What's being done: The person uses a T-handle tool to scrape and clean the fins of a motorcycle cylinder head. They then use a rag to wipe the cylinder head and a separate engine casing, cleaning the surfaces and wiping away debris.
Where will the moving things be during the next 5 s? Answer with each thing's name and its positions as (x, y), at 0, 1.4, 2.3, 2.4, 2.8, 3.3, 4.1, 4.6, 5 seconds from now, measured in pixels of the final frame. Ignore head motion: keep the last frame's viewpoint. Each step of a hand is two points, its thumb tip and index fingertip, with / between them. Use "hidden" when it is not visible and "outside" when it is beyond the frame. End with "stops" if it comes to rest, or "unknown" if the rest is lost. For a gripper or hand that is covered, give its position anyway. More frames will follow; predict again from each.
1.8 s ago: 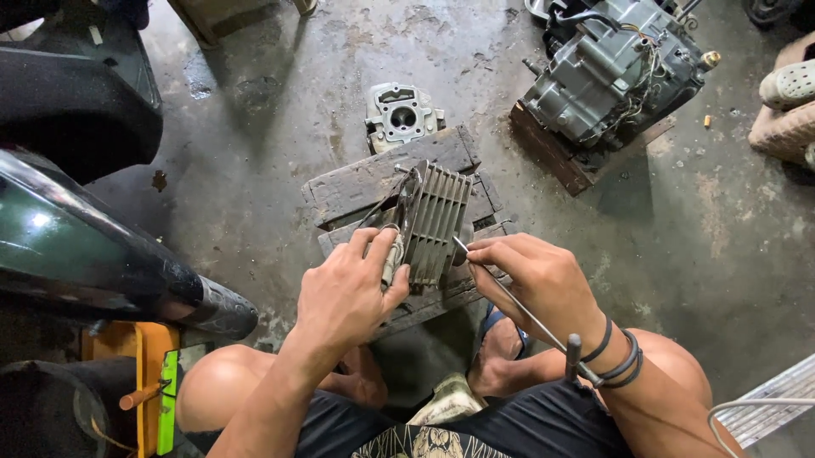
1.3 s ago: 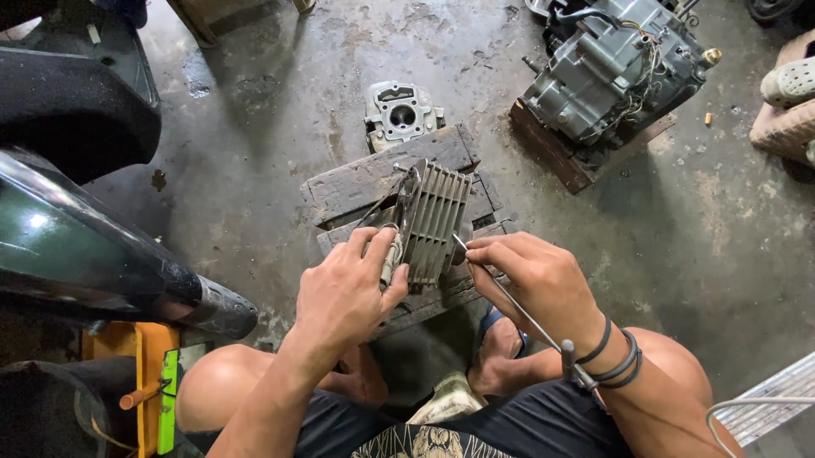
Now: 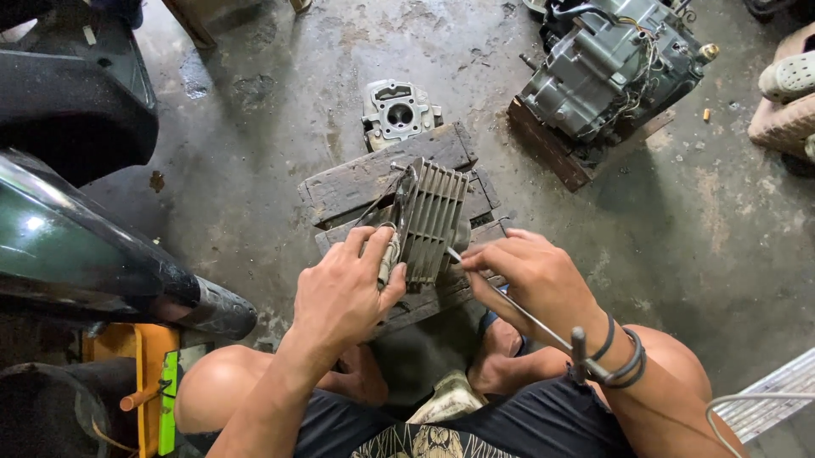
metal T-handle scraping tool: (530, 318) (532, 319) (538, 294) stops
right hand: (468, 272)/(474, 271) (468, 267)/(474, 267) (473, 252)/(473, 258) stops

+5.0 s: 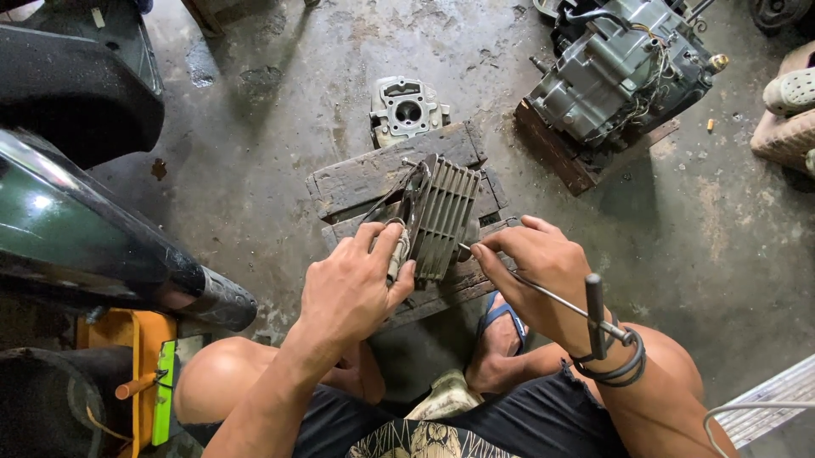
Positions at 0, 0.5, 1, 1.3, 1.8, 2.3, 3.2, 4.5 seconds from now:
metal T-handle scraping tool: (549, 294) (572, 273) (549, 269) (543, 272) (534, 278) (545, 265) (589, 213) hidden
finned motorcycle cylinder block: (441, 219) (440, 218) (441, 217) (443, 217) (443, 216) (442, 214) (442, 216) (511, 270)
dirty beige rag: (397, 249) (397, 249) (399, 250) (400, 250) (400, 249) (400, 248) (398, 250) (486, 270)
left hand: (411, 264)/(396, 226) (411, 264)/(396, 226) (411, 263)/(397, 227) (412, 265)/(397, 227) (412, 266)/(396, 226) (411, 263)/(396, 225) (413, 261)/(396, 233) (526, 285)/(484, 228)
right hand: (480, 248)/(482, 253) (490, 233)/(511, 253) (473, 223)/(508, 254) (475, 222)/(509, 252) (471, 225)/(506, 262) (469, 230)/(508, 263) (524, 194)/(533, 236) (584, 193)/(511, 227)

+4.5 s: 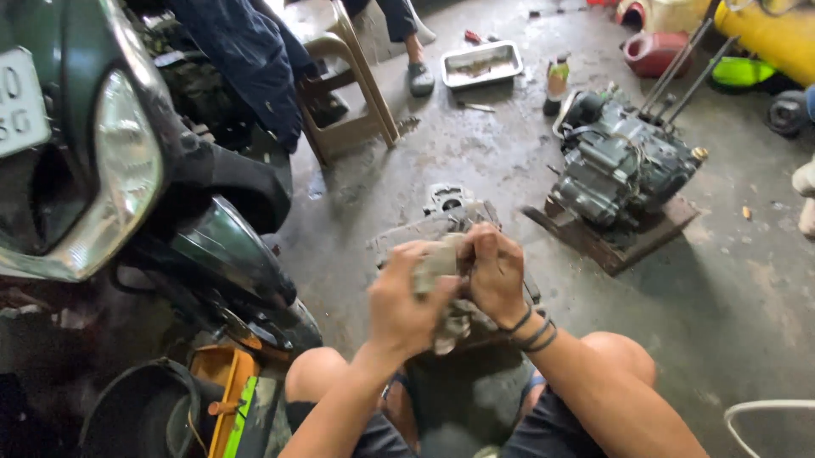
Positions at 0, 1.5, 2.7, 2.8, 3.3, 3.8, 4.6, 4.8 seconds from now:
metal T-handle scraping tool: hidden (530, 198) (477, 195) (480, 199) (469, 210) (469, 216) (461, 224) (465, 222)
finned motorcycle cylinder block: (451, 274) (425, 236) (414, 227) stops
dirty beige rag: (436, 274) (398, 267) (387, 259) stops
left hand: (457, 278)/(435, 251) (415, 259)/(384, 237) (394, 249)/(376, 228) stops
right hand: (489, 227)/(461, 260) (503, 166)/(489, 178) (439, 185)/(442, 180) (439, 193)/(440, 187) (438, 216)/(445, 218) (437, 223)/(440, 222) (431, 235)/(434, 234) (434, 231)/(439, 233)

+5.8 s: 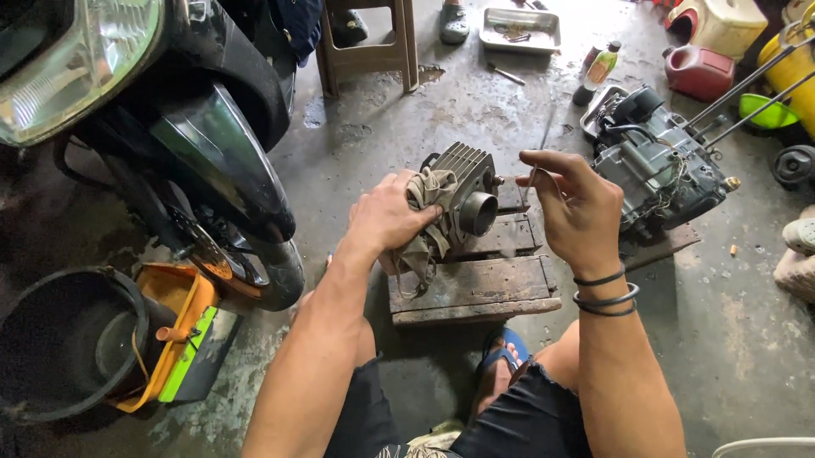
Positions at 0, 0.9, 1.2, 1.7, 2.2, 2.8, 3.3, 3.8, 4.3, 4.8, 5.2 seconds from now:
metal T-handle scraping tool: (535, 172) (468, 262) (450, 270) (437, 277) (434, 281) stops
left hand: (430, 208)/(416, 179) (437, 216)/(423, 181) (439, 211)/(422, 183) (442, 210)/(425, 190) (438, 209)/(423, 186) (435, 215)/(427, 190) (433, 218)/(428, 193) (433, 216)/(427, 193) (433, 213)/(424, 190) (433, 210)/(420, 178) (433, 209)/(413, 187)
right hand: (536, 173)/(525, 157) (468, 257)/(463, 232) (453, 269)/(454, 245) (445, 259)/(444, 248) (443, 258)/(441, 249) (448, 258)/(449, 244) (451, 253)/(451, 242) (451, 245)/(449, 235) (451, 252)/(450, 241) stops

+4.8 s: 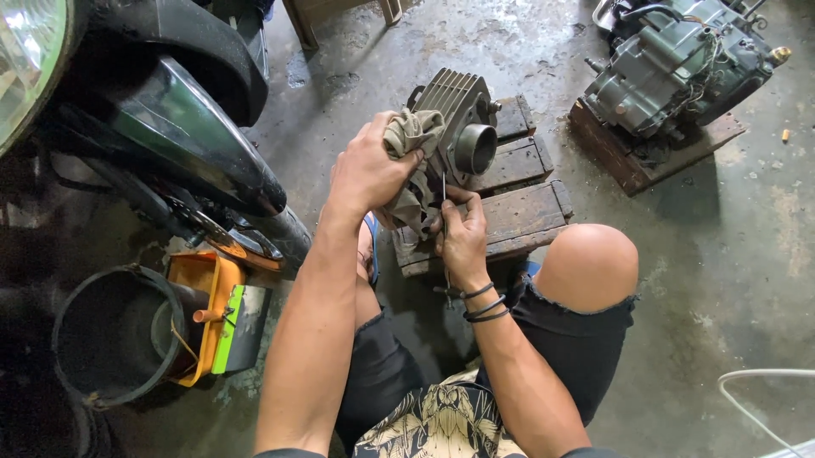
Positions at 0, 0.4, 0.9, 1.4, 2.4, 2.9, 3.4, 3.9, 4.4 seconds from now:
metal T-handle scraping tool: (446, 237) (445, 235) (445, 234) (444, 232) (562, 116) (552, 102) (519, 95) (520, 96) (547, 113)
finned motorcycle cylinder block: (453, 127) (453, 126) (451, 128) (450, 127) (484, 148) (485, 151) (478, 150) (480, 156) (486, 157)
dirty beige rag: (411, 153) (409, 153) (408, 149) (407, 151) (455, 176) (443, 198) (414, 206) (417, 168) (417, 186)
left hand: (420, 158)/(400, 124) (420, 156)/(397, 136) (424, 156)/(395, 135) (425, 155)/(396, 137) (463, 192)/(441, 158) (448, 196)/(438, 164) (433, 190)/(405, 177) (418, 184)/(400, 157) (428, 174)/(409, 150)
right hand: (450, 204)/(448, 192) (449, 205)/(448, 192) (448, 206)/(446, 194) (445, 204)/(441, 197) (575, 71)/(563, 66) (518, 116)/(528, 108) (483, 96)/(521, 100) (492, 102)/(525, 104) (525, 121)/(544, 125)

